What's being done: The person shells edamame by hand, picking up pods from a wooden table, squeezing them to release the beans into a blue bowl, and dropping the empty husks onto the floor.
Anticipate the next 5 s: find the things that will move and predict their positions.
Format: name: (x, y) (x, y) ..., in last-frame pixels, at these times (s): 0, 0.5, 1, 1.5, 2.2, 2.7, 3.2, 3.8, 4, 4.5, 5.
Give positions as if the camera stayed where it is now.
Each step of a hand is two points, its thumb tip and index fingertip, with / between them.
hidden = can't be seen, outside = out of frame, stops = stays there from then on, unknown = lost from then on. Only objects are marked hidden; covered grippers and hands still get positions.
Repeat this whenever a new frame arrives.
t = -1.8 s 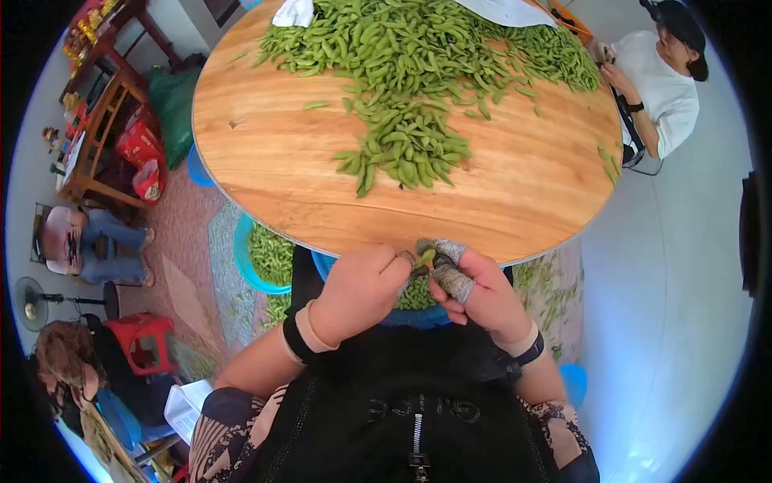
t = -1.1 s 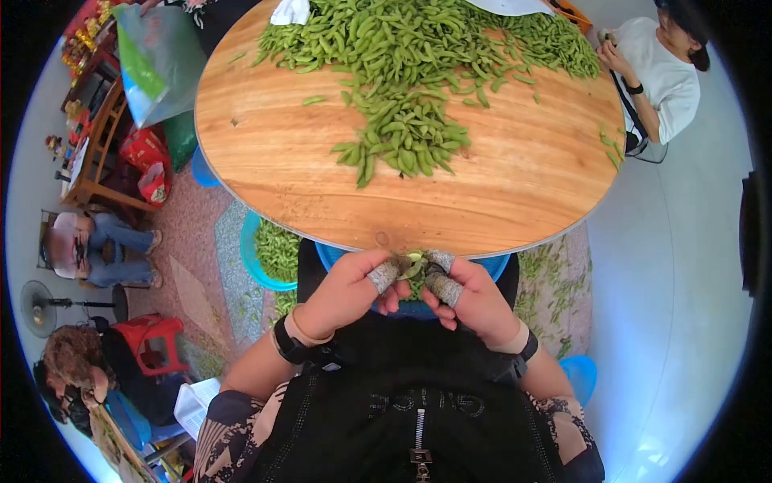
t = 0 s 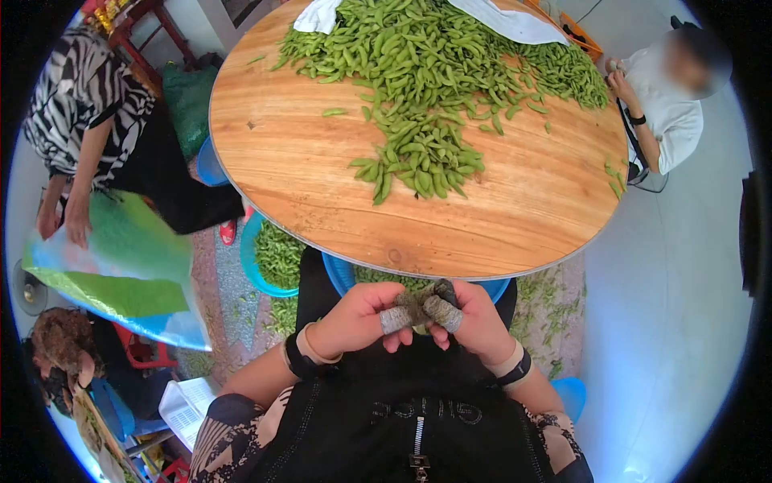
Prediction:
green edamame pod: (417, 309) (404, 294) (275, 256) hidden hidden hidden hidden hidden hidden hidden hidden
green edamame pod: hidden hidden (458, 188) (420, 257) (421, 276) (422, 299) (423, 283) (418, 315) (415, 305) (401, 301) (280, 247)
left hand: (408, 316)/(418, 317) (392, 311)/(405, 306) (282, 271)/(282, 262) (410, 277)/(421, 265) (412, 293)/(413, 289) (413, 318)/(415, 316) (406, 302)/(413, 284) (393, 329)/(411, 333) (393, 327)/(408, 325) (374, 321)/(388, 313) (281, 266)/(277, 243)
right hand: (426, 303)/(421, 305) (407, 303)/(408, 286) (467, 200)/(469, 181) (433, 282)/(433, 267) (440, 302)/(426, 268) (439, 307)/(421, 298) (435, 299)/(419, 284) (427, 320)/(423, 314) (420, 312)/(426, 297) (415, 311)/(423, 297) (472, 201)/(476, 186)

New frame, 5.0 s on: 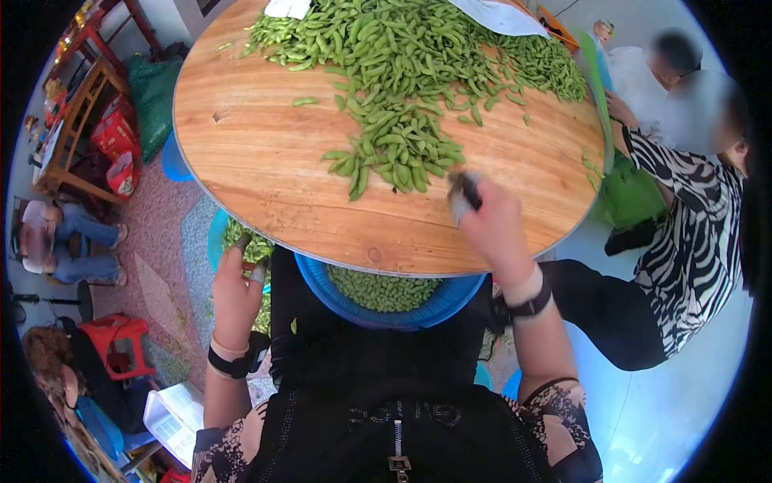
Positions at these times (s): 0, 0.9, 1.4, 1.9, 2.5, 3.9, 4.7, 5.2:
green edamame pod: hidden (421, 248) (432, 277) (414, 282) (406, 298) hidden hidden hidden
short green edamame pod: hidden (423, 234) (423, 234) (423, 234) (423, 234) (420, 234) (408, 288) (402, 276)
left hand: (254, 270)/(248, 246) (395, 275)/(410, 262) (401, 294)/(413, 282) (397, 296)/(396, 281) (387, 322)/(395, 318) (271, 283)/(265, 281) (394, 300)/(400, 305) (388, 285)/(390, 282)
right hand: (456, 197)/(459, 182) (449, 278)/(439, 254) (443, 293)/(426, 271) (424, 297)/(412, 293) (405, 312)/(414, 288) (427, 249)/(435, 232) (417, 305)/(416, 273) (418, 305)/(406, 271)

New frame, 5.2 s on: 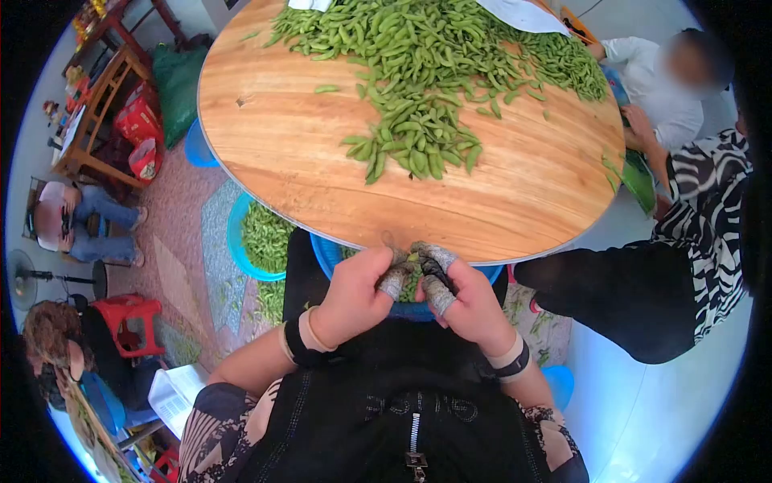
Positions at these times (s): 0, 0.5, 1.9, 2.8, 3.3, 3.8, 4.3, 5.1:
short green edamame pod: (413, 257) (411, 265) (416, 284) (413, 275) (418, 300) hidden hidden hidden
green edamame pod: (473, 157) (473, 157) (473, 157) (473, 157) (473, 157) (476, 160) (441, 223) (426, 249)
left hand: (398, 266)/(400, 263) (395, 263)/(412, 266) (399, 279)/(410, 294) (400, 294)/(401, 288) (400, 320)/(406, 319) (282, 253)/(269, 260) (432, 246)/(440, 246) (409, 267)/(415, 270)
right hand: (427, 288)/(417, 253) (428, 292)/(417, 261) (423, 288)/(415, 278) (426, 286)/(430, 271) (418, 308)/(417, 311) (471, 169)/(482, 157) (445, 255)/(450, 238) (443, 278)/(432, 243)

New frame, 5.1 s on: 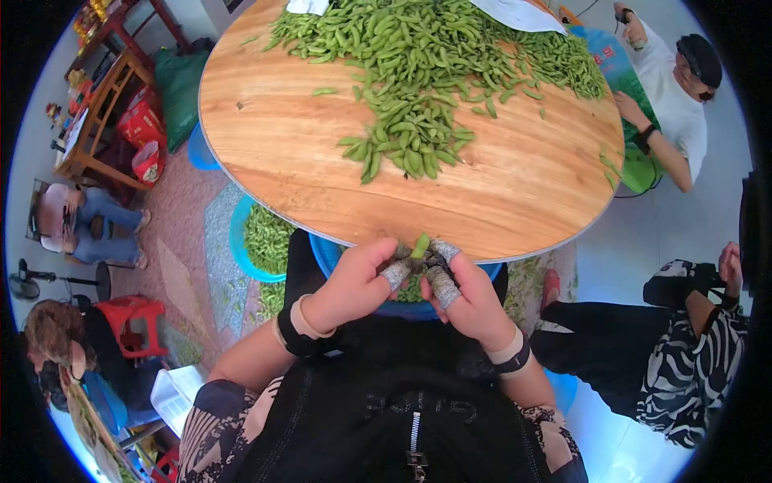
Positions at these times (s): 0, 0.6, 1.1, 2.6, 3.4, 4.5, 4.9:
green edamame pod: (420, 248) (424, 264) (418, 260) (395, 300) hidden hidden hidden
green edamame pod: hidden hidden hidden hidden (436, 168) (482, 239) (477, 274)
left hand: (402, 265)/(409, 268) (406, 285)/(410, 275) (393, 286)/(397, 271) (367, 308)/(381, 310) (314, 255)/(320, 235) (471, 253)/(477, 250) (461, 278)/(465, 287)
right hand: (436, 275)/(424, 241) (439, 280)/(419, 258) (425, 281)/(410, 263) (407, 301)/(413, 286) (438, 179)/(445, 166) (500, 264)/(491, 225) (493, 288)/(475, 269)

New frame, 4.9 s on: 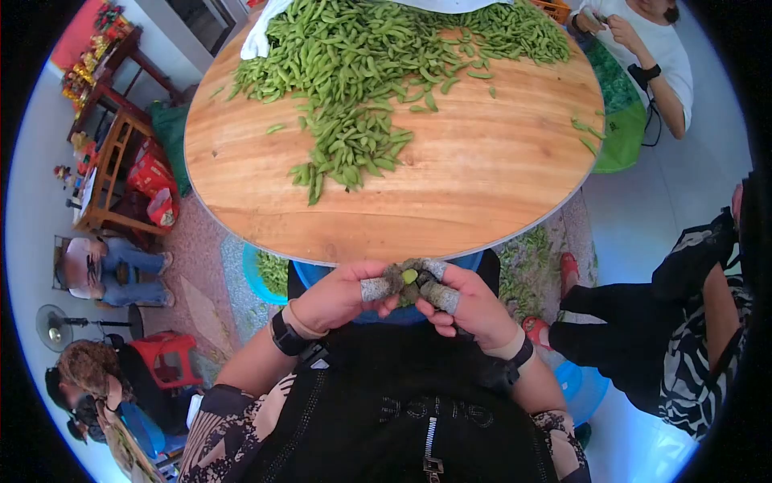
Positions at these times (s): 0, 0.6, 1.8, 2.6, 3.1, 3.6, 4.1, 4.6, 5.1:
green edamame pod: (409, 277) (377, 294) (363, 301) (346, 287) (363, 319) (243, 261) hidden hidden hidden
green edamame pod: hidden hidden hidden hidden hidden (365, 174) (353, 232) (351, 249) (353, 265)
left hand: (389, 282)/(401, 290) (369, 303)/(375, 304) (351, 304)/(358, 308) (337, 288)/(347, 295) (342, 314)/(351, 314) (251, 268)/(241, 276) (353, 258)/(361, 250) (342, 273)/(352, 276) (337, 286)/(335, 279)
right hand: (427, 289)/(406, 272) (396, 313)/(380, 302) (371, 288)/(366, 288) (355, 302)/(353, 283) (359, 294)/(358, 293) (367, 187)/(376, 176) (364, 256)/(368, 232) (368, 276)/(355, 242) (363, 281)/(348, 261)

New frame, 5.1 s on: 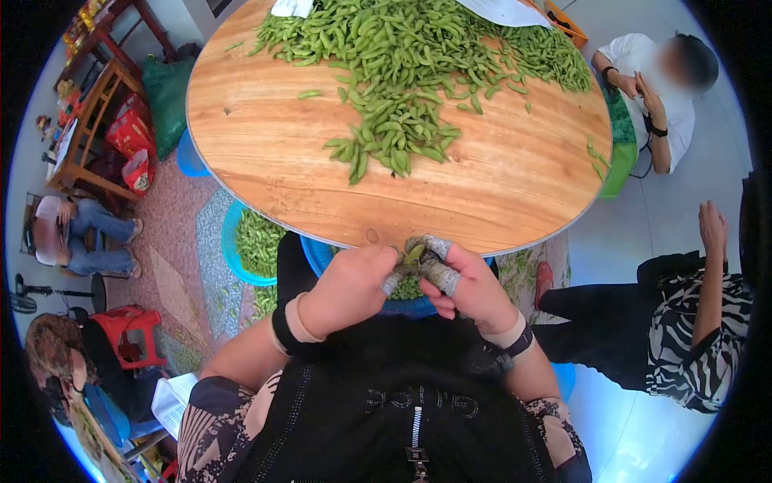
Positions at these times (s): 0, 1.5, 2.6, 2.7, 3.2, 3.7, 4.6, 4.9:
green edamame pod: (414, 254) (411, 320) (289, 243) (253, 241) hidden hidden hidden hidden
green edamame pod: hidden hidden hidden hidden (426, 197) (419, 206) (425, 253) (421, 249)
left hand: (390, 275)/(390, 267) (393, 310)/(401, 319) (286, 263)/(283, 256) (263, 251)/(253, 241) (389, 208)/(395, 186) (409, 224)/(415, 220) (426, 262)/(431, 255) (411, 269)/(404, 262)
right hand: (427, 270)/(409, 248) (415, 301)/(410, 304) (438, 234)/(442, 219) (440, 186)/(447, 175) (442, 212)/(445, 192) (439, 237)/(429, 211) (441, 269)/(424, 249) (433, 269)/(419, 251)

